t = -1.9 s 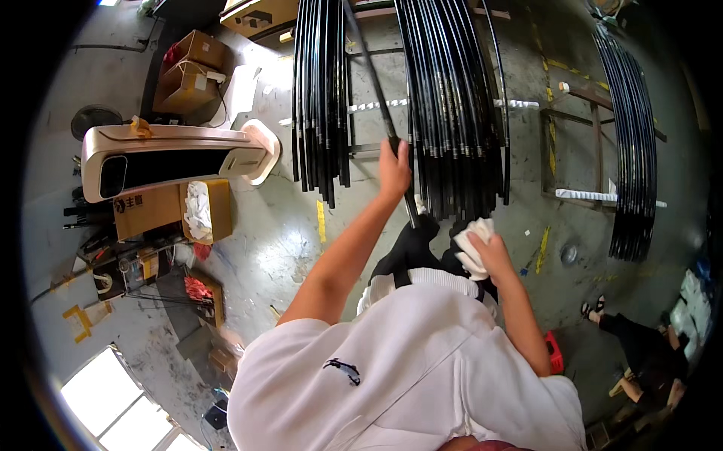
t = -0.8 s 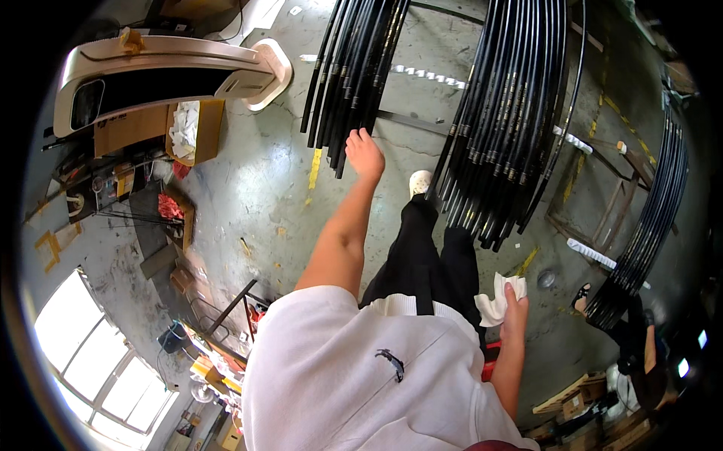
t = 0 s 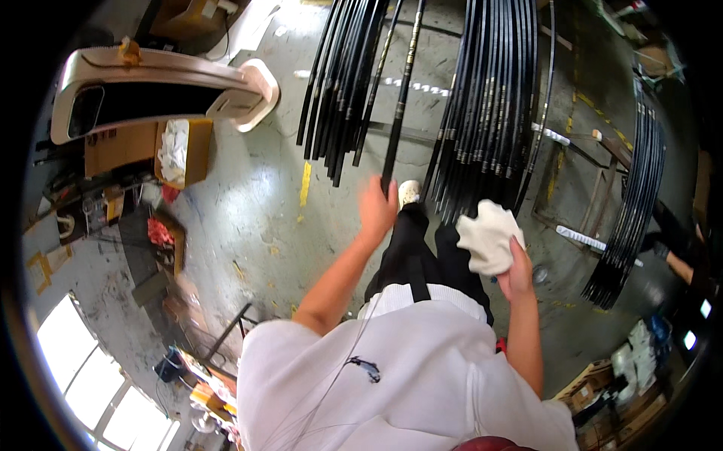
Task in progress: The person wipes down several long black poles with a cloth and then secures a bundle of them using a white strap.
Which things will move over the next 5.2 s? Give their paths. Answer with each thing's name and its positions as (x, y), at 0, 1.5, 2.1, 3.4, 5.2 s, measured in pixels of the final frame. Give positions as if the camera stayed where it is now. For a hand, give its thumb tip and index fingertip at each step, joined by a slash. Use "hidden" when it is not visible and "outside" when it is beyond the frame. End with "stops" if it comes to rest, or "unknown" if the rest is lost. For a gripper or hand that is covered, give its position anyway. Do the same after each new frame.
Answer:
white wiping cloth: (488, 237) (691, 216) (472, 223) (481, 306) (488, 203)
long black pole: (404, 90) (545, 201) (563, 93) (465, 89) hidden
long black pole: (376, 77) (376, 77) (376, 77) (376, 77) (582, 139)
left hand: (395, 184)/(385, 181) (312, 272)/(302, 268) (468, 247)/(466, 203) (463, 167)/(457, 146) (428, 239)/(414, 233)

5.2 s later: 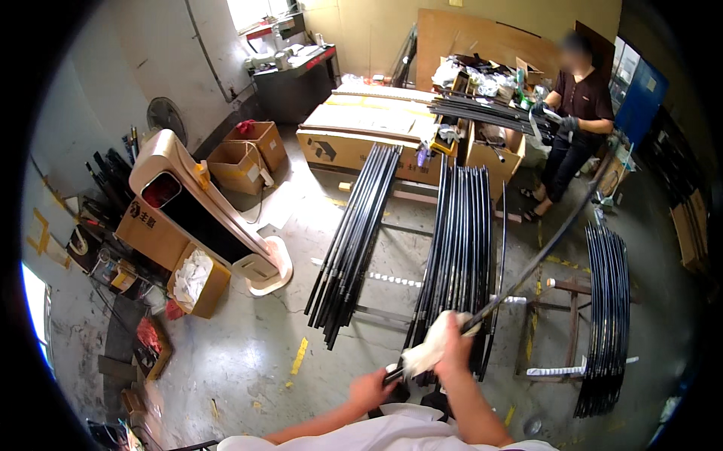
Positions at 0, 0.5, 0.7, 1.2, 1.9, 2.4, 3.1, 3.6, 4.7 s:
white wiping cloth: (434, 344) (613, 271) (640, 262) (547, 305) (607, 259) (396, 326) (438, 387) (425, 399) (470, 432)
long black pole: (514, 288) (482, 361) (489, 375) (500, 327) (483, 342) (396, 277) (384, 237) (367, 226) (434, 270)
left hand: (396, 383)/(385, 380) (262, 410)/(259, 411) (262, 416)/(257, 419) (328, 389)/(324, 391) (338, 400)/(330, 395) (429, 384)/(423, 385) (432, 339)/(444, 334) (399, 268)/(404, 279) (431, 330)/(423, 321)
right hand: (454, 317)/(459, 316) (643, 229)/(631, 236) (668, 226)/(661, 217) (592, 257)/(577, 255) (647, 204)/(633, 197) (386, 298)/(388, 303) (424, 366)/(424, 358) (423, 388)/(419, 384) (477, 414)/(478, 413)

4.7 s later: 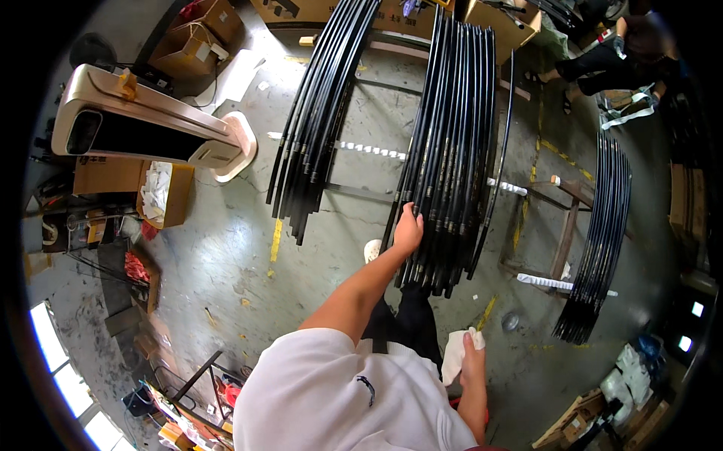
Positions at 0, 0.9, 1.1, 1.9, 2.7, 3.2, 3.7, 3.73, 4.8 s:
white wiping cloth: (458, 353) (456, 339) (455, 340) (408, 267) (410, 279) (488, 247) (669, 240) (670, 241) (457, 296)
long black pole: hidden hidden hidden (424, 171) (586, 206) (548, 212) (493, 275) (494, 275) (435, 167)
left hand: (420, 217)/(410, 203) (311, 207)/(305, 196) (315, 210)/(304, 199) (368, 278)/(360, 259) (401, 289)/(392, 276) (328, 278)/(319, 274) (219, 313)/(214, 312) (220, 310)/(215, 309) (435, 318)/(453, 299)
right hand: (467, 335)/(467, 329) (460, 318)/(463, 312) (458, 319)/(461, 312) (420, 269)/(419, 250) (443, 247)/(459, 238) (539, 208)/(537, 207) (702, 220)/(692, 216) (702, 222)/(692, 217) (466, 279)/(477, 253)

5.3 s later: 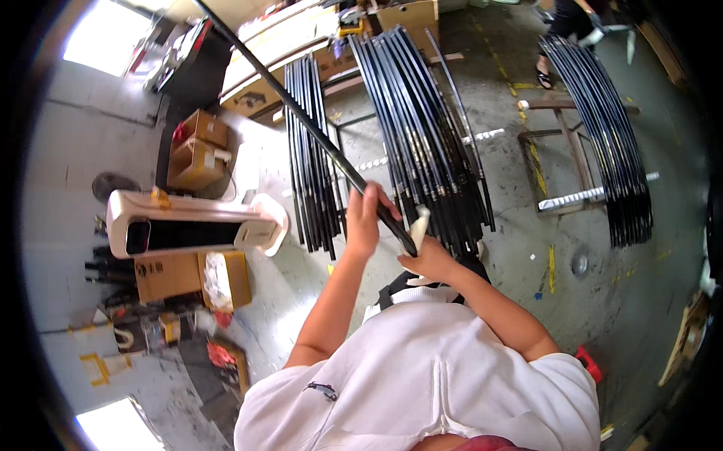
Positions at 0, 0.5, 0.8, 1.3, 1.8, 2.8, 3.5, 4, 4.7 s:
white wiping cloth: (419, 231) (514, 257) (531, 260) (525, 239) (463, 250) (314, 206) (406, 150) (525, 38) (383, 204)
long black pole: (307, 122) (408, 145) (417, 146) hidden hidden hidden hidden hidden hidden
long black pole: hidden hidden hidden hidden (290, 171) (336, 116) (429, 132) (431, 201) (406, 99)
left hand: (371, 187)/(380, 193) (433, 211)/(422, 210) (445, 210)/(430, 197) (436, 209)/(426, 200) (311, 232)/(303, 232) (346, 236)/(335, 226) (325, 322)/(319, 325) (302, 376)/(297, 379) (399, 233)/(373, 215)
right hand: (400, 260)/(407, 252) (504, 249)/(509, 243) (524, 251)/(527, 247) (519, 228)/(521, 224) (465, 224)/(465, 228) (323, 210)/(326, 200) (416, 94)/(426, 104) outside (362, 178)/(375, 183)

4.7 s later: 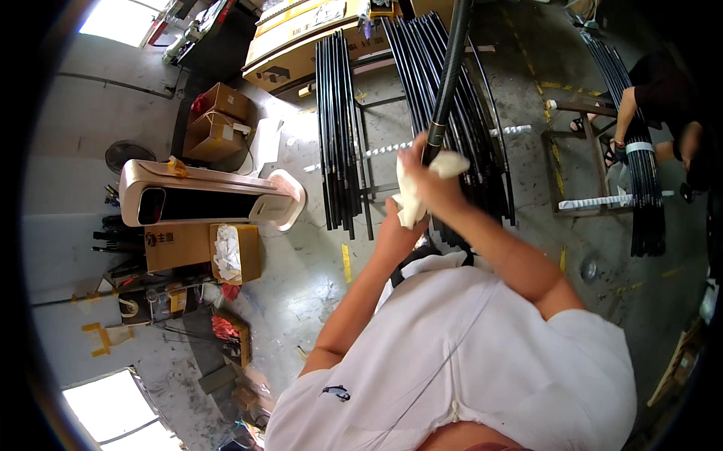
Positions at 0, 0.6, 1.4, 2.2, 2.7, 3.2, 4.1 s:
white wiping cloth: (420, 186) (453, 242) (532, 288) (514, 279) (474, 277) (470, 254) (457, 143)
long black pole: (448, 85) (351, 115) (441, 134) hidden hidden hidden hidden
long black pole: (359, 141) (359, 141) (359, 141) (359, 141) (358, 146) (361, 144) (459, 165)
left hand: (427, 217)/(403, 197) (398, 151)/(401, 154) (455, 201)/(441, 185) (432, 200)/(426, 191) (384, 227)/(375, 226) (388, 224)/(384, 230) (355, 314)/(348, 318)
right hand: (401, 158)/(414, 164) (443, 241)/(447, 232) (528, 279)/(534, 272) (516, 256)/(515, 260) (480, 253)/(474, 261) (494, 238)/(480, 238) (478, 98)/(472, 110)

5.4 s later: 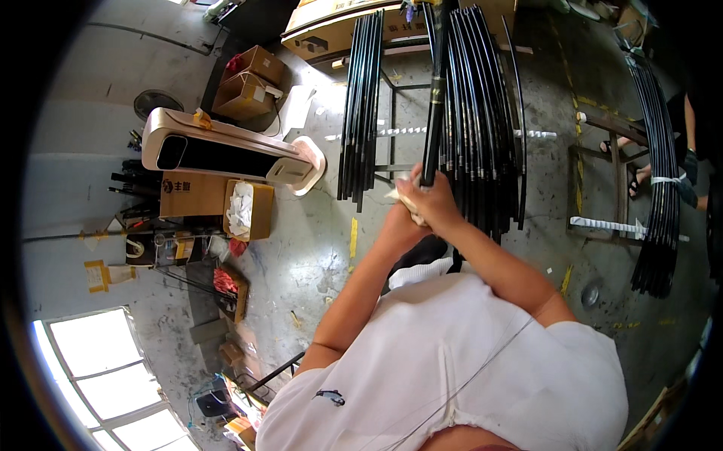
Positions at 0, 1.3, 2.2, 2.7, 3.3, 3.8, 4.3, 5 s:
white wiping cloth: (408, 203) (500, 300) (465, 269) (404, 189) (496, 260) (574, 295) (649, 386) (697, 270)
long black pole: (437, 90) (435, 118) hidden hidden hidden hidden hidden hidden
long black pole: hidden hidden (347, 125) (315, 76) (677, 279) (649, 306) (578, 315) (549, 245)
left hand: (440, 224)/(428, 195) (442, 189)/(432, 180) (350, 190)/(346, 193) (349, 205)/(343, 197) (491, 249)/(512, 237) (460, 219)/(465, 209) (399, 184)/(395, 175) (349, 241)/(338, 234)
right hand: (403, 179)/(414, 180) (508, 284)/(513, 290) (480, 246)/(471, 250) (431, 185)/(415, 176) (542, 234)/(540, 240) (628, 293)/(615, 284) unknown

